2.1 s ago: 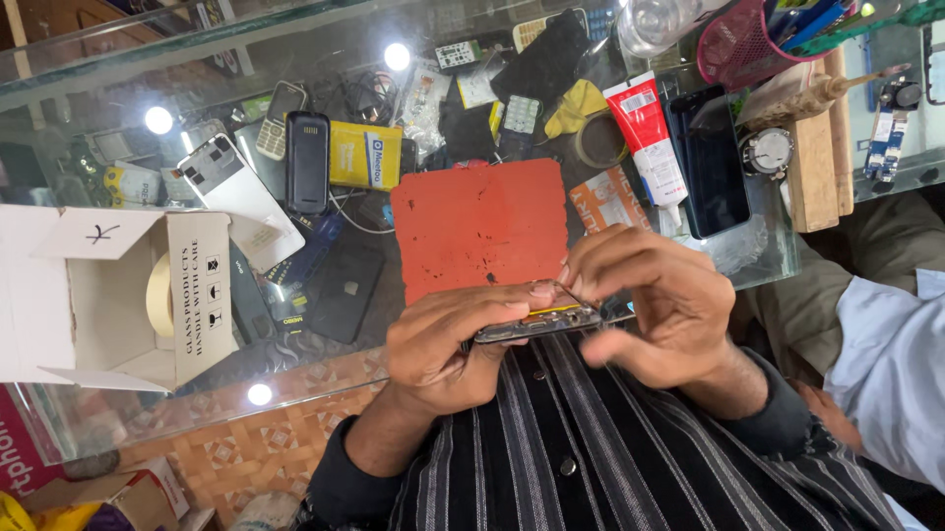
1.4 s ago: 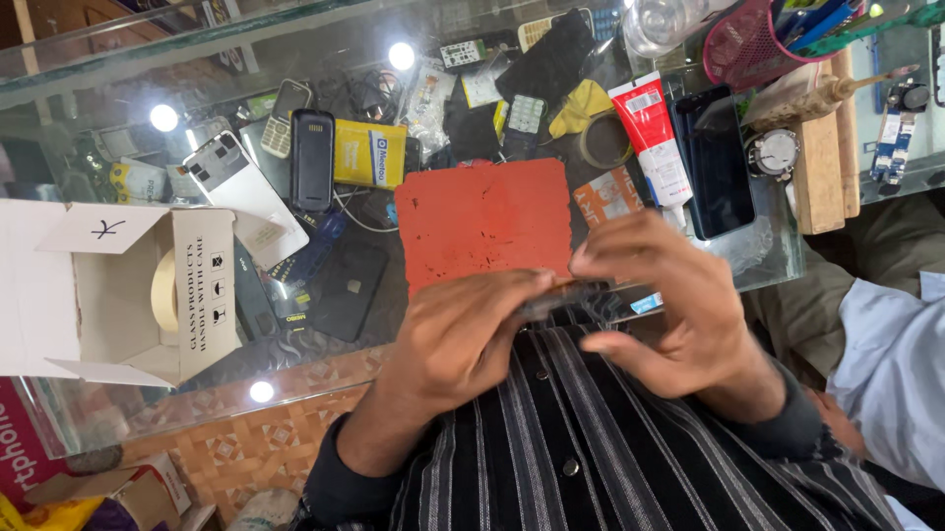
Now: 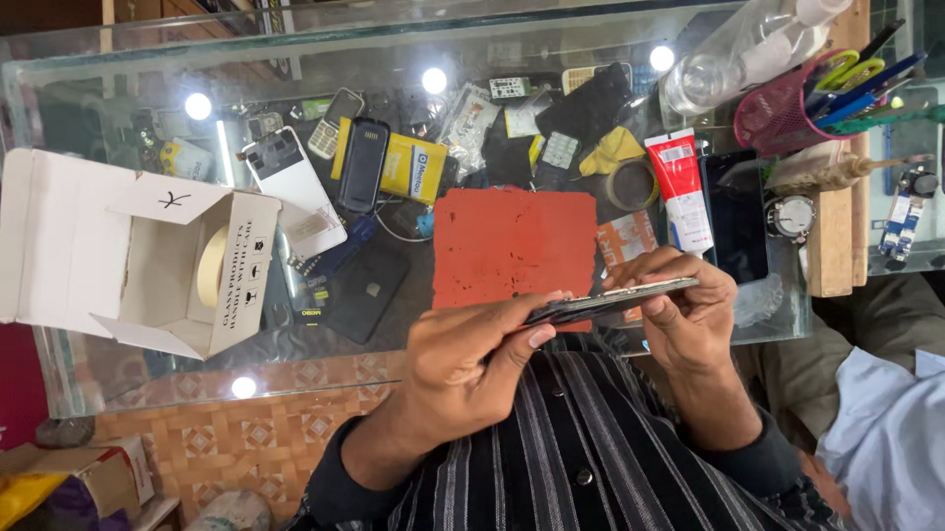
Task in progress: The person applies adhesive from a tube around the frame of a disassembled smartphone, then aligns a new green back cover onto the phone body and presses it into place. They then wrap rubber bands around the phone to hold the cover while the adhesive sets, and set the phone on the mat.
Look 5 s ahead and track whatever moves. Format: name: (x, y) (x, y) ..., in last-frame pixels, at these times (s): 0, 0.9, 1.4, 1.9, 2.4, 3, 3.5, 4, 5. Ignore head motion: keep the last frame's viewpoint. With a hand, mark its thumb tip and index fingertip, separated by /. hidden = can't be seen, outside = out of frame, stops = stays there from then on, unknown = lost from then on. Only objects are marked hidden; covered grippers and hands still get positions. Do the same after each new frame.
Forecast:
smartphone with black and orange screen film: (608, 301) (515, 268) (519, 268) (514, 263) (498, 281) (503, 354) (492, 327) (544, 291) (582, 295)
left hand: (545, 330)/(549, 292) (534, 297)/(555, 238) (550, 305)/(555, 241) (550, 297)/(547, 233) (545, 314)/(543, 250) (562, 350)/(580, 291) (546, 338)/(555, 279) (564, 309)/(571, 259) (587, 324)/(588, 263)
right hand: (652, 304)/(645, 284) (677, 321)/(641, 296) (637, 330)/(621, 307) (630, 315)/(611, 293) (611, 316)/(609, 292) (624, 318)/(620, 300) (669, 334)/(616, 277) (637, 290)/(632, 257) (629, 296)/(628, 270)

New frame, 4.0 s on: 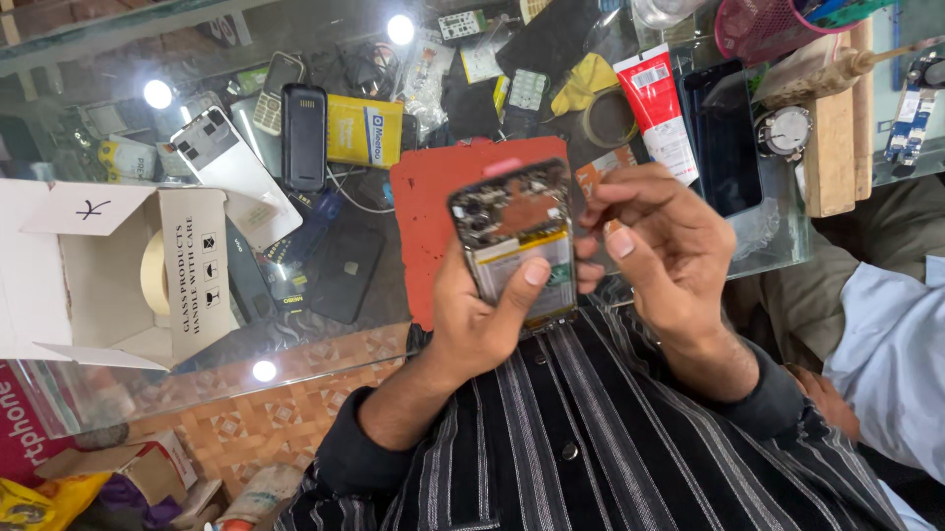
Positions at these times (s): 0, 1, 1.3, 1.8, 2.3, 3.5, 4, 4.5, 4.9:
smartphone with black and orange screen film: (517, 248) (559, 245) (535, 231) (508, 213) (516, 241) (520, 248) stops
left hand: (538, 265)/(543, 208) (566, 277)/(561, 210) (552, 239)/(541, 180) (456, 182)/(476, 130) (515, 217)/(501, 195) (533, 226)/(512, 205) stops
right hand: (617, 233)/(610, 197) (610, 241)/(607, 212) (590, 212)/(612, 156) (536, 267)/(531, 222) (558, 247)/(554, 244) (554, 250)/(559, 255) stops

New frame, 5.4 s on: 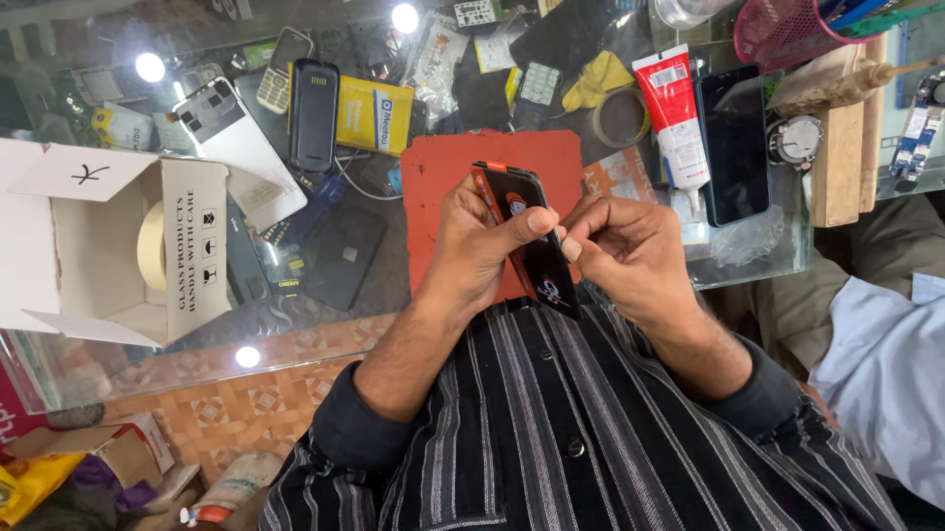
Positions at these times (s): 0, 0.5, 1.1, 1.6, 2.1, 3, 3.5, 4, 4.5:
smartphone with black and orange screen film: (529, 239) (528, 237) (528, 237) (528, 237) (530, 237) (530, 236) (539, 218) stops
left hand: (546, 214)/(522, 190) (546, 214)/(526, 190) (546, 213)/(524, 186) (545, 211)/(524, 187) (546, 213)/(524, 189) (550, 211)/(526, 186) (562, 184)/(545, 173) stops
right hand: (565, 238)/(570, 247) (564, 238)/(568, 246) (565, 237)/(569, 245) (565, 239)/(570, 245) (566, 239)/(572, 245) (568, 237)/(573, 243) (582, 215)/(583, 219) stops

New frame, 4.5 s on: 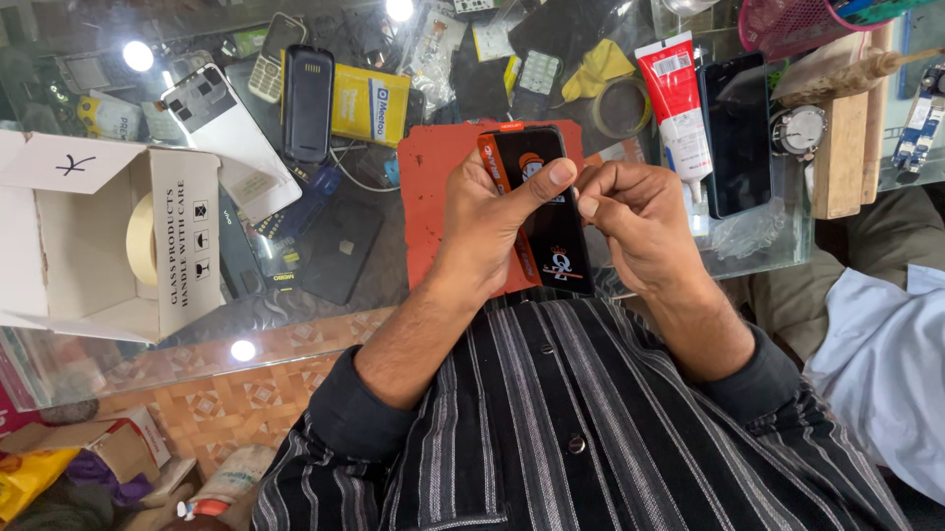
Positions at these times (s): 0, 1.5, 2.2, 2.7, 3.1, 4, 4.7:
smartphone with black and orange screen film: (539, 208) (540, 186) (463, 222) (462, 218) (467, 215) hidden hidden
worn blue cardboard box: hidden hidden hidden hidden hidden (517, 221) (603, 261)
left hand: (563, 169)/(545, 161) (425, 152)/(465, 142) (463, 218)/(460, 213) (460, 208)/(431, 250) (467, 206)/(428, 243) (492, 190)/(569, 159) (525, 208)/(561, 140)
right hand: (585, 203)/(586, 210) (568, 207)/(571, 191) (660, 298)/(668, 286) (656, 148)/(677, 111) (659, 255)/(684, 232) (556, 404)/(560, 303) (579, 343)/(545, 300)

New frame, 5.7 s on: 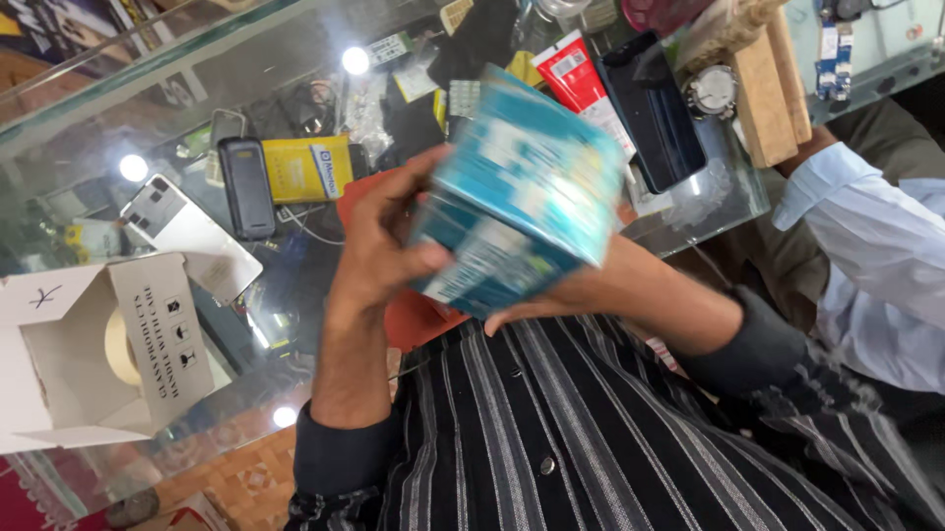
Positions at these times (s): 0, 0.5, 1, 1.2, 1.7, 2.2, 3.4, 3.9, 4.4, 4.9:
worn blue cardboard box: (517, 199) (335, 246) (656, 327) (712, 365) hidden hidden hidden hidden hidden hidden
green rubber band: hidden (520, 190) (520, 190) (520, 190) (520, 190) (520, 190) (483, 223) (489, 248) (496, 239) (503, 232)
left hand: (443, 262)/(449, 169) (238, 287)/(269, 213) (562, 351)/(568, 336) (521, 344)/(519, 341) (426, 263)/(357, 210) (410, 237)/(391, 222) (457, 210)/(447, 203) (473, 256)/(470, 243) (433, 279)/(399, 259) (448, 259)/(430, 250)
right hand: (484, 314)/(469, 238) (563, 171)/(543, 160) (694, 424)/(734, 295) (744, 410)/(765, 338) (610, 190)/(645, 151) (600, 256)/(608, 251) (524, 226)/(529, 240) (501, 254)/(475, 239) (472, 265)/(488, 248) (484, 254)/(484, 228)

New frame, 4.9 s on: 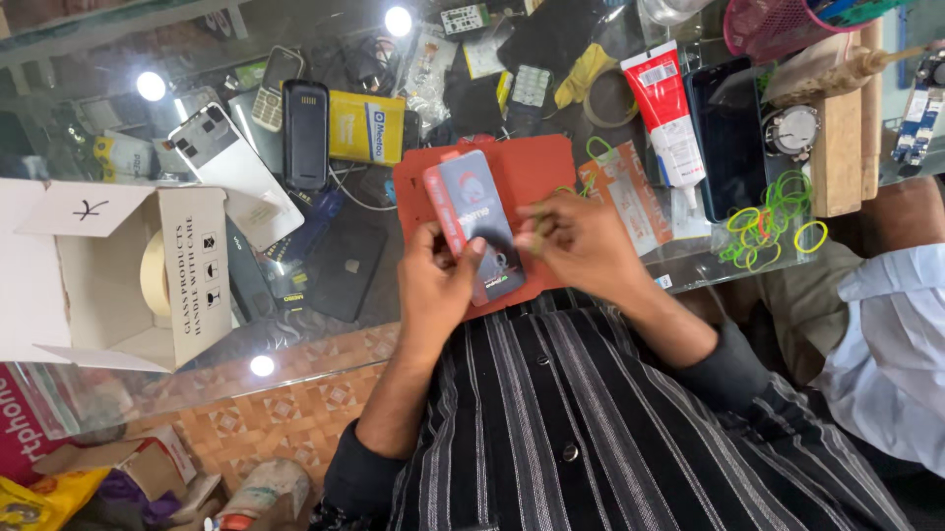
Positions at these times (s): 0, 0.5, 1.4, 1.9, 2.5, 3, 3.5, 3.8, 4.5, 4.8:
smartphone with black and orange screen film: (474, 226) (488, 243) (563, 284) (516, 265) (553, 263) (519, 277) (438, 238) (461, 236) (464, 228) (459, 225)
green rubber band: (543, 226) (576, 230) (562, 267) (601, 208) (570, 239) (530, 234) (432, 188) (467, 186) (462, 170) (453, 169)
green rubber band: (567, 193) (567, 193) (567, 193) (567, 193) (567, 193) (563, 194) (561, 195) (544, 199) (546, 181) (525, 181)
left hand: (480, 241)/(462, 229) (485, 253)/(467, 229) (551, 296)/(570, 266) (503, 226)/(551, 216) (558, 250)/(549, 281) (518, 230)/(552, 241) (377, 184)/(474, 205) (420, 192)/(498, 185) (418, 179)/(509, 181) (417, 179)/(497, 176)
right hand: (518, 244)/(522, 218) (543, 248)/(555, 226) (564, 319)/(573, 270) (816, 186)/(766, 238) (564, 280)/(549, 204) (590, 211)/(584, 185) (568, 211)/(566, 197) (559, 199)/(559, 193) (570, 164)/(564, 174) (571, 165)/(565, 157)

